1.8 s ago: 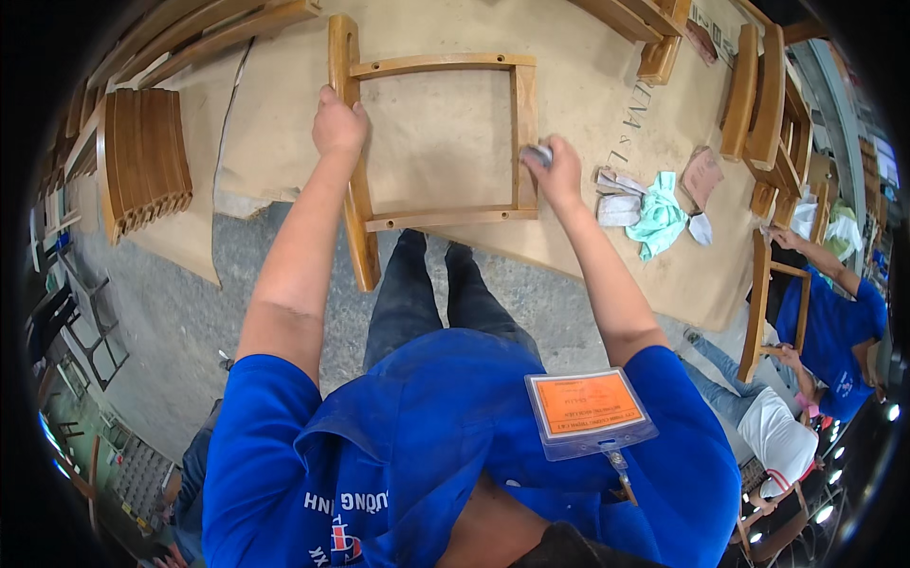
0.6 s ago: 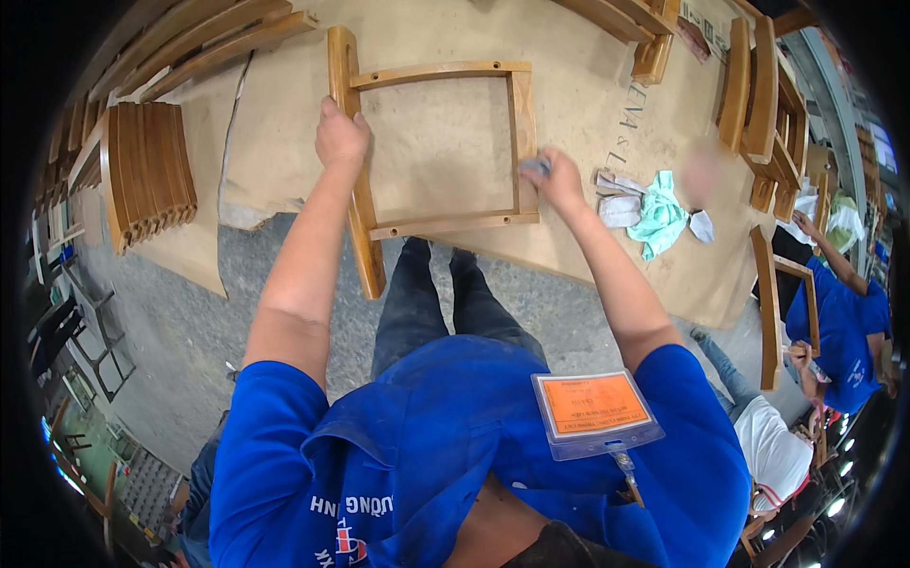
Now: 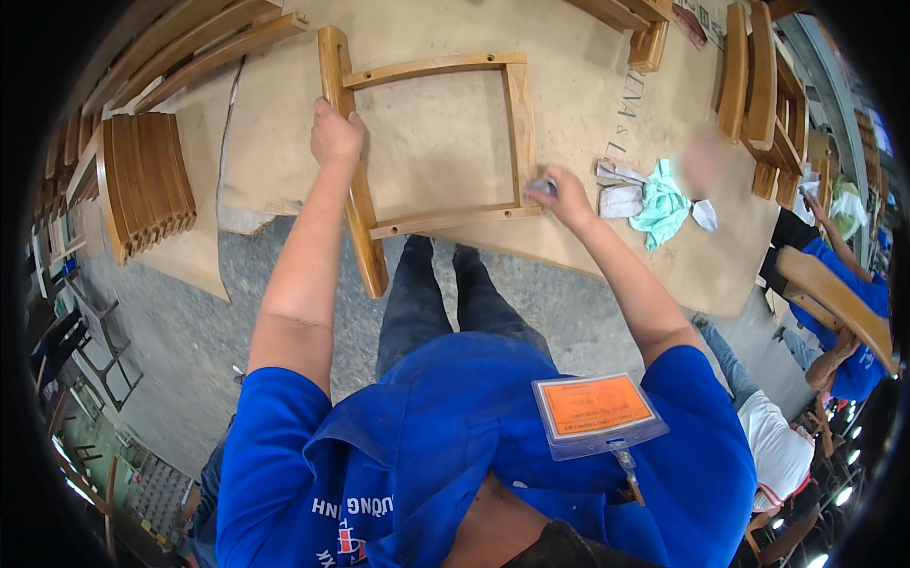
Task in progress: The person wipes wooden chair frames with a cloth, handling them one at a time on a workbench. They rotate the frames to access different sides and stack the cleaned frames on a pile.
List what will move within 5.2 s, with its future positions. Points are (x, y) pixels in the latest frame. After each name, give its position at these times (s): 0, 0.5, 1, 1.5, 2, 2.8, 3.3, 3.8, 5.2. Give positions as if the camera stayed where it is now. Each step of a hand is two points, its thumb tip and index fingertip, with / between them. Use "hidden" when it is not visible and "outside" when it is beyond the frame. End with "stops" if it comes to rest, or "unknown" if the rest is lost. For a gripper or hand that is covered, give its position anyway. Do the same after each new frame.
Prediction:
small grey-white sanding cloth: (540, 187) (540, 195) (542, 193) (539, 189) (539, 160) (536, 185) (532, 154) (532, 164) (546, 195)
right hand: (527, 188)/(547, 181) (525, 202)/(544, 193) (525, 192)/(543, 184) (524, 185)/(542, 180) (525, 169)/(544, 167) (526, 184)/(540, 171) (525, 182)/(540, 171) (524, 181)/(540, 172) (531, 185)/(550, 179)

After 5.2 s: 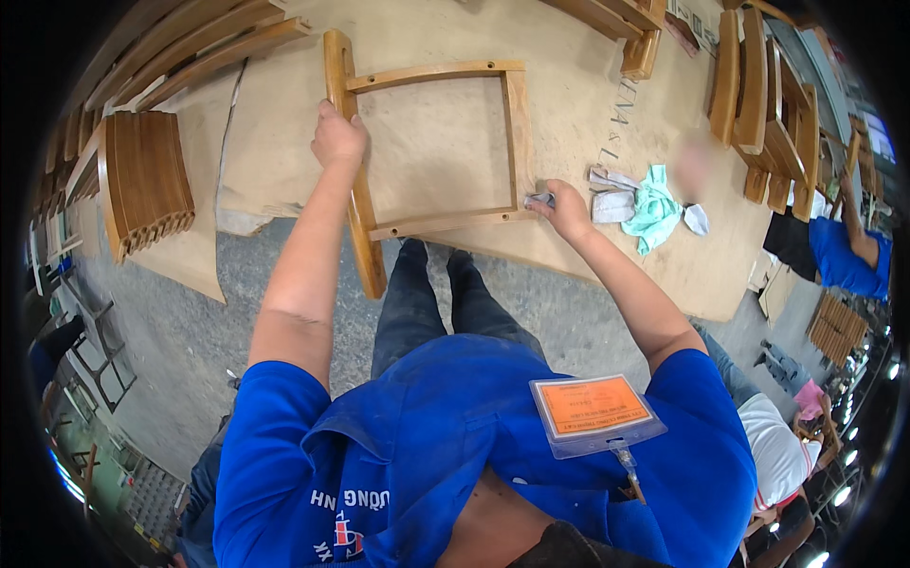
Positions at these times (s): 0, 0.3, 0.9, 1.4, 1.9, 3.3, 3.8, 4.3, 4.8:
wooden chair side frame: (424, 153) (424, 154) (426, 154) (426, 152) (427, 152) (470, 110) (502, 166) (496, 169) (476, 121)
small grey-white sanding cloth: (540, 200) (539, 187) (527, 191) (530, 152) (534, 121) (583, 99) (504, 159) (681, 205) (761, 195)
left hand: (354, 118)/(330, 109) (355, 117)/(330, 107) (356, 119)/(329, 108) (356, 118)/(329, 106) (358, 118)/(332, 107) (391, 116)/(351, 48) (429, 120)/(382, 24) (417, 160)/(363, 83) (404, 133)/(398, 50)
right hand: (526, 191)/(544, 184) (526, 194)/(543, 186) (515, 194)/(539, 189) (518, 160)/(539, 154) (518, 129)/(543, 123) (565, 120)/(577, 66) (515, 175)/(507, 123) (685, 210)/(689, 189) (767, 196)/(771, 170)

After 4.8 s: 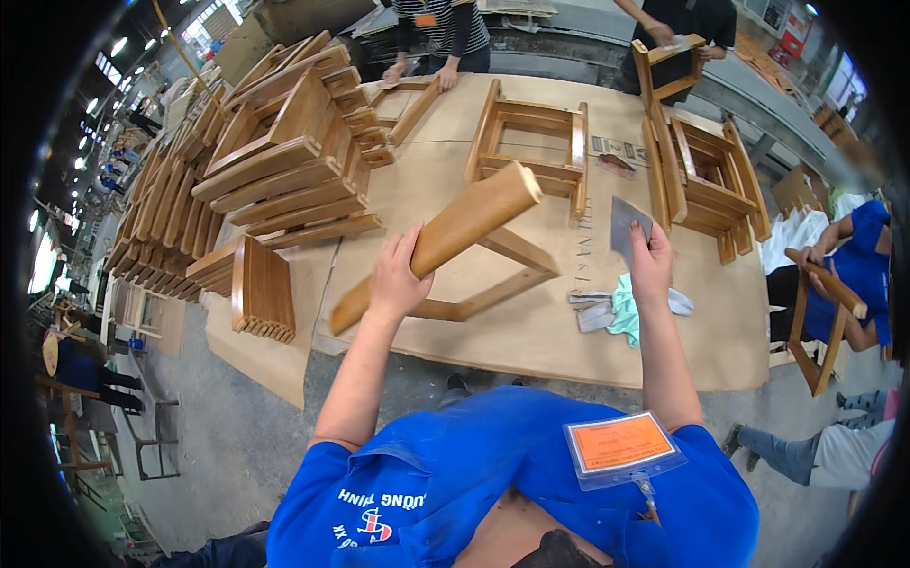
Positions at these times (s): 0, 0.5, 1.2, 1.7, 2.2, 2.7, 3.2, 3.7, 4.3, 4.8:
wooden chair side frame: (455, 256) (466, 278) (463, 285) (463, 286) (462, 284) (462, 282) (461, 282) (464, 284) (436, 278) (439, 288)
small grey-white sanding cloth: (628, 227) (571, 251) (544, 264) (498, 275) (499, 276) (492, 282) (479, 284) (445, 285) (439, 276) (378, 298)
left hand: (426, 266)/(417, 226) (466, 288)/(453, 245) (469, 298)/(448, 263) (471, 295)/(453, 247) (468, 294)/(450, 247) (464, 291)/(448, 241) (456, 293)/(447, 243) (413, 308)/(400, 268) (374, 303)/(357, 271) (382, 312)/(351, 269)
right hand: (630, 225)/(626, 209) (563, 269)/(553, 247) (514, 274)/(522, 255) (482, 277)/(483, 256) (477, 283)/(479, 263) (470, 289)/(471, 265) (460, 301)/(451, 276) (436, 307)/(423, 283) (432, 295)/(414, 271) (380, 321)/(359, 303)

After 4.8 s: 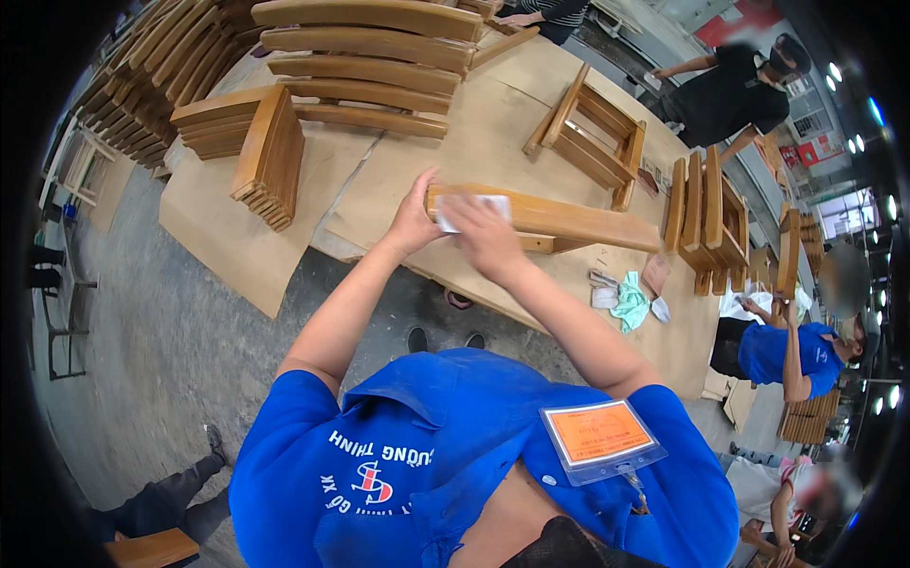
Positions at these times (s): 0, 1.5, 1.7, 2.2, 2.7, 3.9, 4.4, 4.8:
wooden chair side frame: (537, 227) (541, 227) (544, 227) (535, 227) (538, 215) (481, 256) (481, 248) (482, 246)
small grey-white sanding cloth: (473, 213) (596, 227) (625, 241) (650, 238) (602, 219) (549, 285) (535, 249) (495, 160)
left hand: (458, 228)/(439, 170) (456, 225)/(440, 183) (458, 224)/(439, 182) (454, 236)/(441, 191) (477, 226)/(462, 193) (485, 212)/(475, 204) stops
right hand: (462, 237)/(448, 211) (579, 234)/(577, 213) (607, 234)/(609, 215) (645, 248)/(647, 230) (597, 236)/(599, 199) (546, 291)/(554, 268) (532, 248)/(537, 229) (503, 178)/(505, 162)

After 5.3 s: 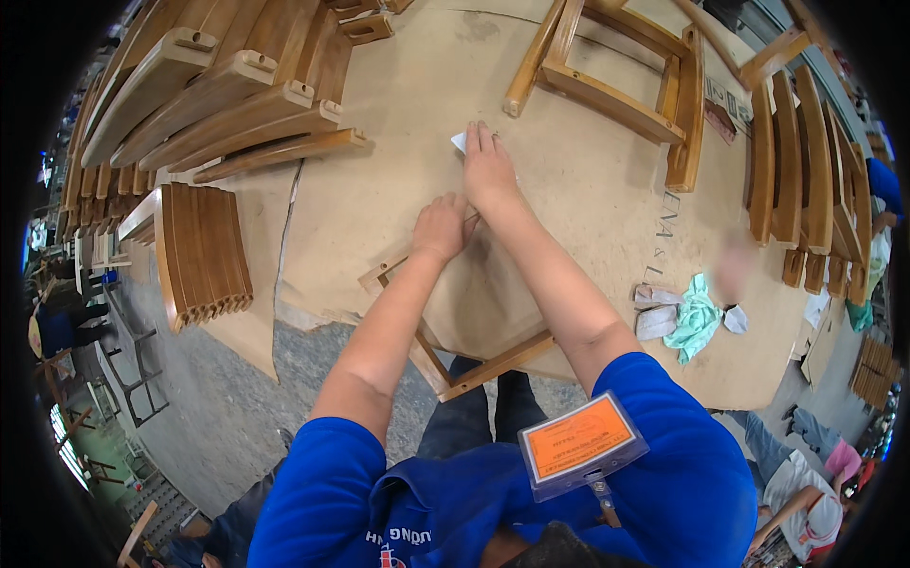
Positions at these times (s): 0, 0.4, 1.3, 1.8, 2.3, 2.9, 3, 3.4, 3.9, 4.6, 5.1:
wooden chair side frame: (472, 274) (483, 291) (489, 288) (482, 277) (480, 277) (485, 290) (485, 291) (480, 293) (482, 290) (494, 283) (479, 272)
small grey-white sanding cloth: (462, 142) (497, 167) (499, 185) (490, 179) (568, 313) (530, 256) (562, 316) (521, 230) (551, 298) (609, 380) (582, 320)
left hand: (471, 219)/(460, 207) (475, 218)/(467, 209) (482, 220)/(469, 207) (476, 219)/(463, 207) (471, 217)/(460, 205) (463, 213)/(449, 198) (462, 213)/(448, 199) (462, 210)/(444, 199) (464, 212)/(449, 201) (430, 239)/(413, 209) (420, 343)/(414, 332)
right hand: (478, 161)/(477, 132) (500, 174)/(505, 152) (506, 202)/(495, 171) (496, 197)/(484, 170) (570, 330)/(559, 301) (536, 285)/(525, 253) (564, 337)/(555, 307) (529, 268)/(524, 228) (557, 309)/(565, 276) (612, 401)/(604, 376) (574, 319)/(573, 300)

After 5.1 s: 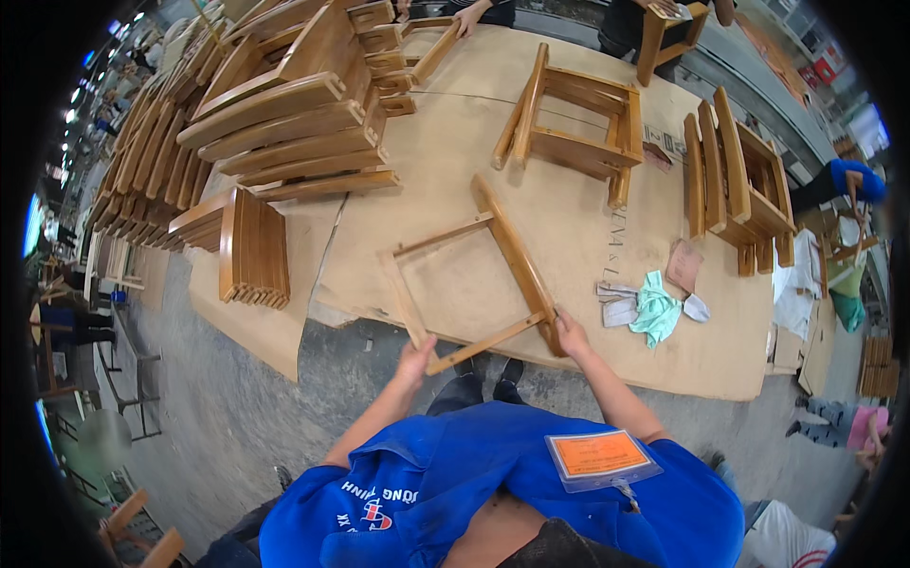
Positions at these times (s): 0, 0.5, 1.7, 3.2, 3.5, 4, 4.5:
wooden chair side frame: (476, 281) (447, 270) (430, 262) (437, 258) (436, 258) (441, 260) (434, 265)
small grey-white sanding cloth: (560, 321) (523, 276) (514, 229) (528, 250) (531, 249) (519, 260) (545, 232)
left hand: (430, 333)/(425, 331) (386, 286)/(372, 266) (385, 278)/(370, 263) (384, 275)/(368, 257) (384, 273)/(368, 255) (380, 271)/(364, 249) (374, 273)/(359, 253)
right hand: (553, 320)/(551, 307) (525, 285)/(520, 268) (507, 254)/(492, 240) (510, 258)/(503, 239) (515, 264)/(506, 243) (511, 271)/(500, 252) (527, 240)/(519, 221)

